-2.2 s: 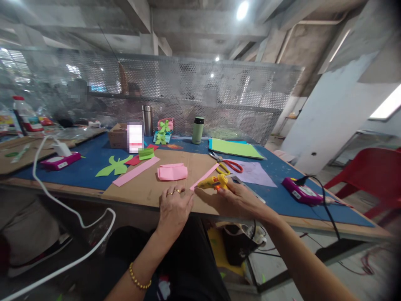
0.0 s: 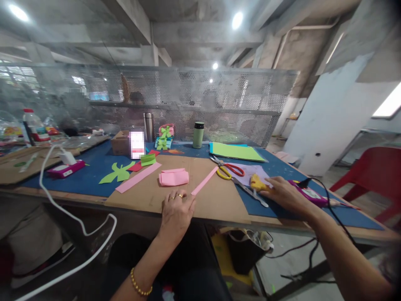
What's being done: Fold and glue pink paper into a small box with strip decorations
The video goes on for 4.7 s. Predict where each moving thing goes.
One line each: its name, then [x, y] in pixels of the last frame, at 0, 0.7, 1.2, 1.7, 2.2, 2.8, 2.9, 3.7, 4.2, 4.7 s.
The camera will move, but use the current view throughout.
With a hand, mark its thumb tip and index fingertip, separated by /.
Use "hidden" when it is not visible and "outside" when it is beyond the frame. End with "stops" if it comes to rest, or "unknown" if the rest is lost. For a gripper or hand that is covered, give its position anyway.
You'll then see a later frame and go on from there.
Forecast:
folded pink paper box: [174, 177] [180, 175] [181, 172] [183, 163] [185, 163] [186, 166] stops
narrow pink paper strip: [205, 181] [197, 188] [196, 188] [197, 156] [197, 159] [199, 163] stops
left hand: [193, 200]/[195, 196] [182, 177]/[181, 171] [182, 180]/[183, 169] [180, 164]/[181, 164] [184, 163]/[185, 163] [188, 163]/[189, 166] [188, 163]/[189, 167] [190, 164]/[190, 166] stops
right hand: [261, 188]/[263, 184] [204, 183]/[198, 187] [202, 187]/[202, 185] [204, 159]/[202, 159] [203, 161]/[201, 162] [205, 165]/[201, 167] [204, 166]/[201, 168] [199, 165]/[199, 167] stops

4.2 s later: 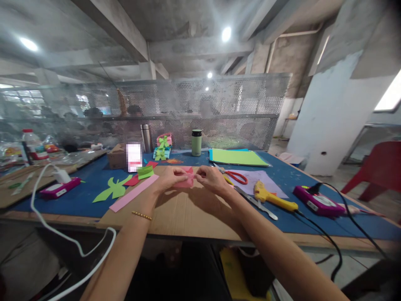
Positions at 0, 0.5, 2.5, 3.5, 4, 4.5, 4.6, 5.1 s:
narrow pink paper strip: [194, 176] [194, 175] [193, 176] [194, 176] [193, 176] [193, 176] [193, 176] [189, 136]
left hand: [189, 177]/[188, 178] [190, 177]/[189, 178] [189, 177]/[190, 177] [189, 177]/[188, 178] [191, 176]/[189, 178] [192, 176]/[189, 180] [191, 176]/[189, 180] [181, 163]/[181, 163]
right hand: [197, 176]/[197, 177] [199, 176]/[197, 178] [197, 176]/[197, 179] [197, 176]/[197, 179] [196, 176]/[197, 179] [197, 176]/[197, 179] [197, 176]/[197, 179] [199, 165]/[199, 169]

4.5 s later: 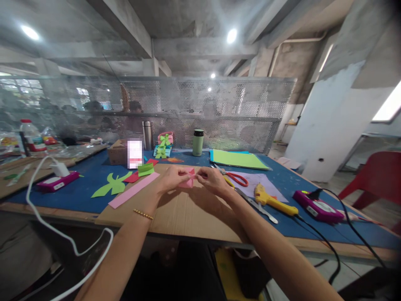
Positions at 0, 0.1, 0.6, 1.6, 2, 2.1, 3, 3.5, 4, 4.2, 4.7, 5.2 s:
folded pink paper box: [188, 178] [188, 178] [181, 173] [195, 182] [195, 184] [196, 184] [192, 185] [193, 184] [194, 181] [189, 166] stops
narrow pink paper strip: [195, 176] [195, 176] [193, 135] [199, 141] [207, 140] [206, 139] [195, 199] [185, 205] [185, 200] [189, 194] [193, 194] [193, 193]
left hand: [193, 176]/[191, 180] [193, 176]/[190, 179] [183, 162]/[183, 162] [200, 167]/[197, 167] [202, 169]/[199, 170] [201, 169]/[198, 171] [196, 168]/[195, 170] [196, 167]/[196, 169] [195, 167]/[194, 166] [189, 160]/[187, 159] [187, 159]/[187, 158] [184, 159]/[184, 157]
right hand: [198, 176]/[198, 179] [198, 177]/[198, 179] [202, 165]/[201, 169] [199, 166]/[198, 166] [199, 166]/[200, 167] [200, 165]/[200, 166] [196, 171]/[193, 173] [198, 172]/[192, 173] [201, 170]/[194, 168] [197, 172]/[196, 177] [191, 178]/[194, 185] [192, 179]/[196, 184]

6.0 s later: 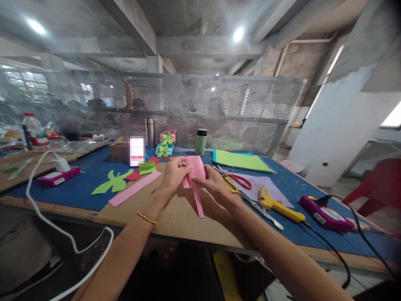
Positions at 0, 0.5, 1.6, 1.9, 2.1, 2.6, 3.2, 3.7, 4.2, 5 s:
folded pink paper box: [195, 171] [195, 171] [196, 175] [196, 178] [192, 185] [192, 184] [196, 182] [191, 186] [189, 186] [183, 179]
narrow pink paper strip: [197, 197] [201, 197] [206, 158] [211, 162] [209, 158] [209, 157] [212, 163] [207, 162] [205, 160] [192, 147]
left hand: [193, 167]/[192, 161] [189, 165]/[189, 159] [192, 169]/[198, 169] [193, 171]/[200, 171] [198, 171]/[201, 176] [198, 171]/[202, 170] [199, 173]/[204, 173] [197, 172]/[201, 172] [196, 173]/[198, 172] [187, 164]/[189, 164]
right hand: [193, 178]/[195, 170] [195, 178]/[195, 170] [209, 164]/[206, 164] [205, 169]/[203, 172] [205, 170]/[202, 171] [205, 169]/[201, 171] [202, 175]/[200, 171] [241, 159]/[237, 158] [218, 171]/[219, 167] [219, 181]/[215, 167]

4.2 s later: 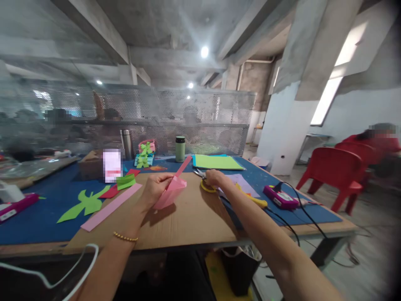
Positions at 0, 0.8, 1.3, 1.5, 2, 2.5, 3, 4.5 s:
yellow hot glue gun: [254, 199] [254, 199] [254, 199] [254, 199] [254, 199] [254, 199] [254, 199] [186, 168]
folded pink paper box: [170, 192] [164, 186] [165, 192] [165, 192] [164, 192] [164, 191] [177, 188] [166, 182]
narrow pink paper strip: [184, 166] [170, 154] [178, 161] [178, 161] [178, 161] [180, 163] hidden hidden
red and yellow scissors: [206, 181] [198, 177] [198, 186] [197, 186] [196, 186] [199, 185] [204, 192] [197, 192]
left hand: [176, 178]/[178, 177] [166, 171]/[168, 171] [172, 177]/[173, 176] [174, 178]/[175, 176] [173, 179]/[174, 178] [172, 176]/[173, 176] [177, 178]/[179, 178] [165, 170]/[169, 169]
right hand: [197, 173]/[198, 169] [197, 182]/[192, 170] [189, 189]/[191, 185] [188, 189]/[188, 185] [188, 189]/[187, 186] [189, 186]/[190, 185] [204, 185]/[202, 184] [192, 177]/[192, 177]

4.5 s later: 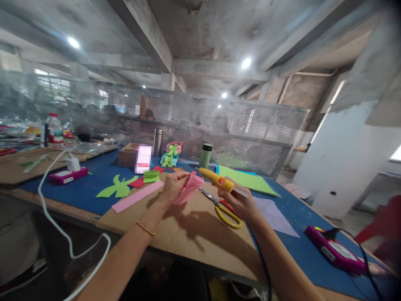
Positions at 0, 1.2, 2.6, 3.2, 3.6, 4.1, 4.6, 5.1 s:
yellow hot glue gun: [219, 181] [218, 188] [217, 188] [217, 188] [219, 188] [231, 180] [252, 208] [272, 217]
folded pink paper box: [189, 188] [188, 191] [188, 192] [188, 192] [189, 191] [189, 190] [198, 195] [198, 197]
left hand: [190, 176]/[193, 175] [192, 178]/[195, 178] [192, 179]/[196, 179] [192, 180]/[196, 179] [192, 179]/[195, 178] [192, 178]/[195, 178] [201, 185]/[203, 186] [203, 188]/[205, 191]
right hand: [219, 190]/[218, 191] [218, 194]/[219, 198] [218, 194]/[220, 200] [219, 194]/[220, 200] [220, 193]/[221, 200] [232, 187]/[232, 196] [248, 206]/[249, 202] [207, 183]/[206, 186]

